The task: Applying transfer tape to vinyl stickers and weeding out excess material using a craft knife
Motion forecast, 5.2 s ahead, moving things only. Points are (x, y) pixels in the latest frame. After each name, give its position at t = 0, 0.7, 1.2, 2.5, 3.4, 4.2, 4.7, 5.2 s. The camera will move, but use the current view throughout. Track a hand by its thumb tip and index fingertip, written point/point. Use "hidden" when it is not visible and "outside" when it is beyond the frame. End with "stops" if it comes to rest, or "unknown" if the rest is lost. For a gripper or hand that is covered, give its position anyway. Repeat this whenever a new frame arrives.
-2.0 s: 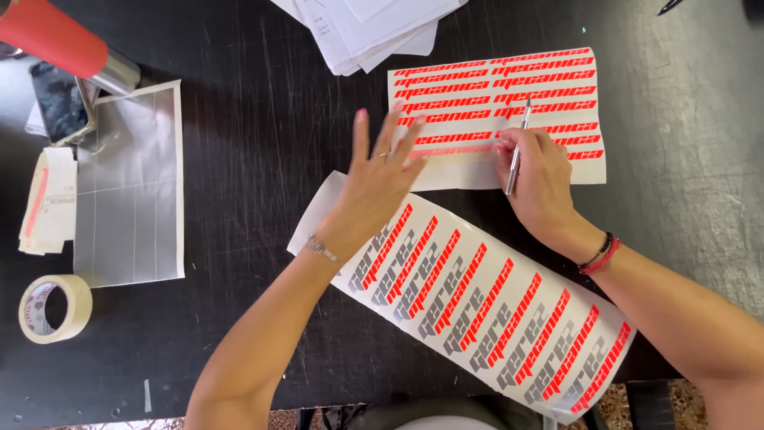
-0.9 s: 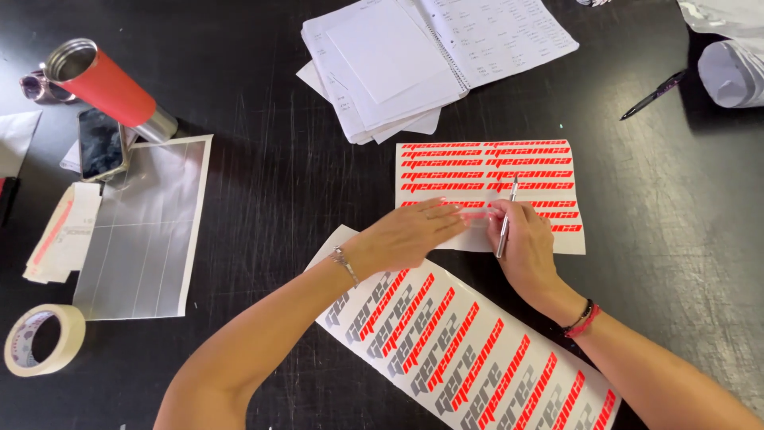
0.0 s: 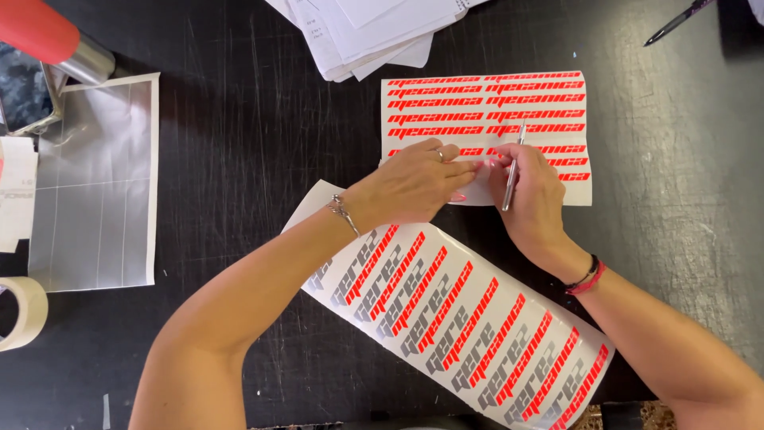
silver craft knife: (514, 166) (532, 156) (527, 158) (533, 149) (548, 140) (547, 136) (552, 134) (546, 136)
sheet of red "mecanica" stickers: (486, 139) (486, 139) (486, 139) (486, 139) (513, 135) stops
strip of transfer tape with red lettering: (446, 166) (444, 167) (445, 166) (437, 160) (471, 165) stops
left hand: (465, 199)/(471, 177) (404, 204)/(411, 184) (432, 200)/(439, 179) (373, 199)/(384, 182) (455, 204)/(459, 170) (442, 207)/(436, 181) (420, 203)/(424, 176) (427, 198)/(433, 174)
right hand: (492, 165)/(501, 153) (491, 155)/(506, 149) (485, 158)/(503, 152) (486, 150)/(511, 139) (510, 145)/(527, 133) (511, 141)/(530, 134) (521, 141)/(535, 132) (514, 143)/(531, 133)

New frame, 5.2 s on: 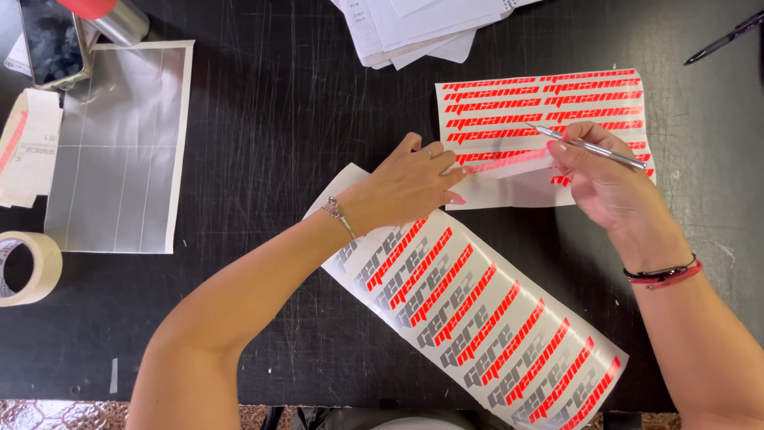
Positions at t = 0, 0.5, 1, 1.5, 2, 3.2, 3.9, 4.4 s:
silver craft knife: (585, 145) (587, 144) (594, 143) (593, 193) (541, 213) (426, 174) (436, 183) (451, 166)
strip of transfer tape with red lettering: (505, 162) (506, 162) (504, 161) (497, 180) (425, 274) (369, 228) (386, 235) (420, 209)
left hand: (454, 196)/(462, 172) (454, 196)/(461, 172) (444, 203)/(434, 181) (461, 169)/(450, 178) (365, 323)/(359, 327) (335, 287)/(330, 273) (407, 269)/(357, 216) (418, 256)/(415, 240)
right hand: (551, 149)/(569, 141) (553, 145)/(571, 140) (564, 145)/(579, 139) (537, 207)/(560, 193) (487, 226)/(511, 207) (403, 178)/(416, 174) (402, 207)/(433, 190) (427, 170)/(444, 170)

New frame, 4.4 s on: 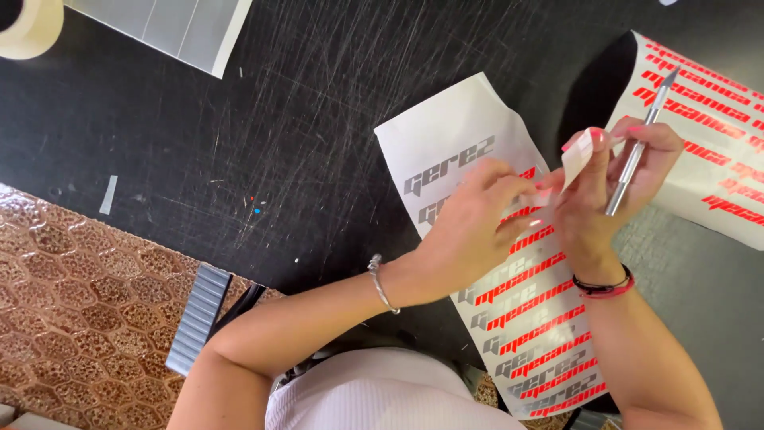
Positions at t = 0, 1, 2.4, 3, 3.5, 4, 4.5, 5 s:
silver craft knife: (642, 141) (610, 135) (587, 149) (568, 145) (579, 135) (577, 132) (573, 131) (570, 132)
strip of transfer tape with red lettering: (563, 171) (540, 166) (478, 180) (468, 186) (475, 166) stops
left hand: (523, 219)/(534, 201) (520, 210)/(503, 114) (416, 205)/(407, 233) (409, 219)/(399, 234) (411, 195)/(402, 212) stops
right hand: (606, 131)/(626, 141) (578, 131)/(598, 122) (550, 144)/(570, 139) (530, 143)/(550, 138) (539, 126)/(562, 129) (536, 125)/(560, 127) (533, 124)/(555, 128) (528, 121)/(549, 129)

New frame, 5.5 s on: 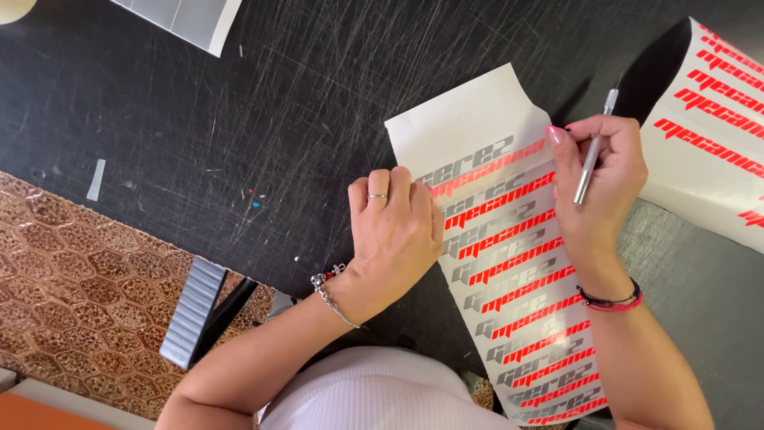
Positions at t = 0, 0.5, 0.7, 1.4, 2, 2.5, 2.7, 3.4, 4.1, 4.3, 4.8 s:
silver craft knife: (598, 140) (597, 146) (600, 146) (602, 146) (551, 202) (616, 162) (606, 156) (600, 154) (590, 149) (611, 151) (525, 203)
left hand: (422, 196)/(414, 216) (423, 196)/(413, 211) (422, 196)/(413, 210) (426, 199)/(414, 208) (426, 193)/(420, 206) (426, 198)/(417, 202) (416, 198)/(421, 176) (427, 248)/(429, 198) (424, 244)/(427, 199) (423, 244)/(425, 200) (425, 238)/(429, 201)
right hand: (555, 126)/(573, 138) (558, 138)/(569, 143) (559, 139)/(571, 145) (560, 143)/(579, 144) (544, 217)/(517, 173) (562, 139)/(590, 140) (546, 145)/(580, 141) (558, 149)/(569, 146) (551, 147)/(560, 146) (552, 149)/(585, 132) (503, 203)/(486, 184)

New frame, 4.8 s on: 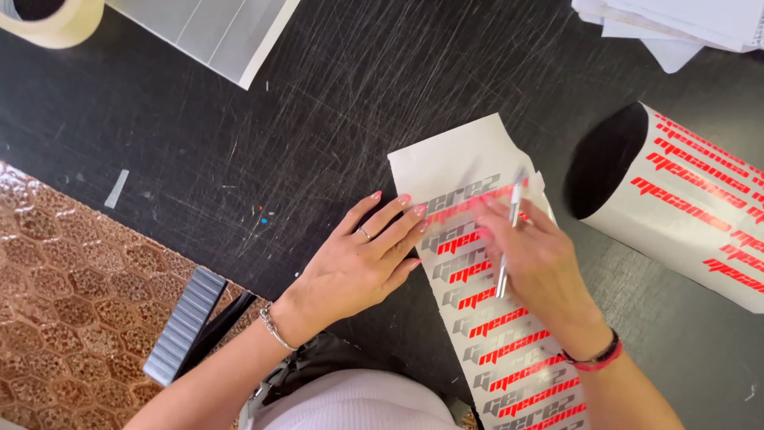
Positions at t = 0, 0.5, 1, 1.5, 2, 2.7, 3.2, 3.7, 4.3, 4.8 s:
silver craft knife: (511, 231) (507, 247) (489, 248) (695, 312) (477, 258) (477, 262) (529, 259) (488, 245) (526, 224) (570, 206)
left hand: (420, 258)/(425, 224) (426, 261)/(432, 227) (425, 260)/(433, 228) (423, 265)/(429, 231) (405, 249)/(409, 232) (412, 245)/(410, 229) (406, 234)/(404, 227) (405, 233)/(408, 226) (405, 240)/(408, 232) (407, 245)/(412, 229)
right hand: (491, 230)/(476, 212) (497, 231)/(487, 211) (466, 250)/(455, 225) (647, 294)/(633, 272) (467, 253)/(440, 228) (454, 265)/(453, 260) (512, 249)/(495, 270) (464, 253)/(452, 241) (504, 220)/(501, 226) (547, 202)/(542, 210)

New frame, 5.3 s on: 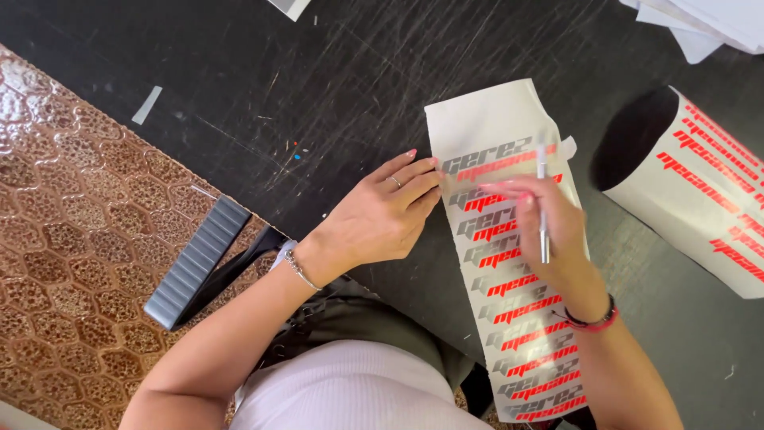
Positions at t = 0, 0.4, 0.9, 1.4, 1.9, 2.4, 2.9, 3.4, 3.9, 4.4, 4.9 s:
silver craft knife: (543, 197) (525, 192) (525, 198) (480, 217) (511, 231) (516, 179) (511, 184) (514, 182) (512, 182) (514, 178) (519, 190)
left hand: (429, 203)/(440, 191) (441, 201)/(454, 182) (443, 204)/(444, 186) (442, 213)/(447, 204) (445, 213)/(459, 198) (427, 196)/(447, 183) (433, 190)/(450, 175) (452, 214)/(453, 179) (460, 222)/(453, 177) (457, 225)/(453, 177) (456, 218)/(458, 173)
right hand: (522, 202)/(499, 193) (501, 201)/(490, 184) (497, 197)/(485, 186) (487, 229)/(454, 197) (494, 226)/(498, 220) (468, 180)/(486, 176) (456, 189)/(483, 182) (467, 188)/(491, 185) (467, 189)/(492, 185) (466, 189)/(491, 184) (477, 192)/(498, 194)

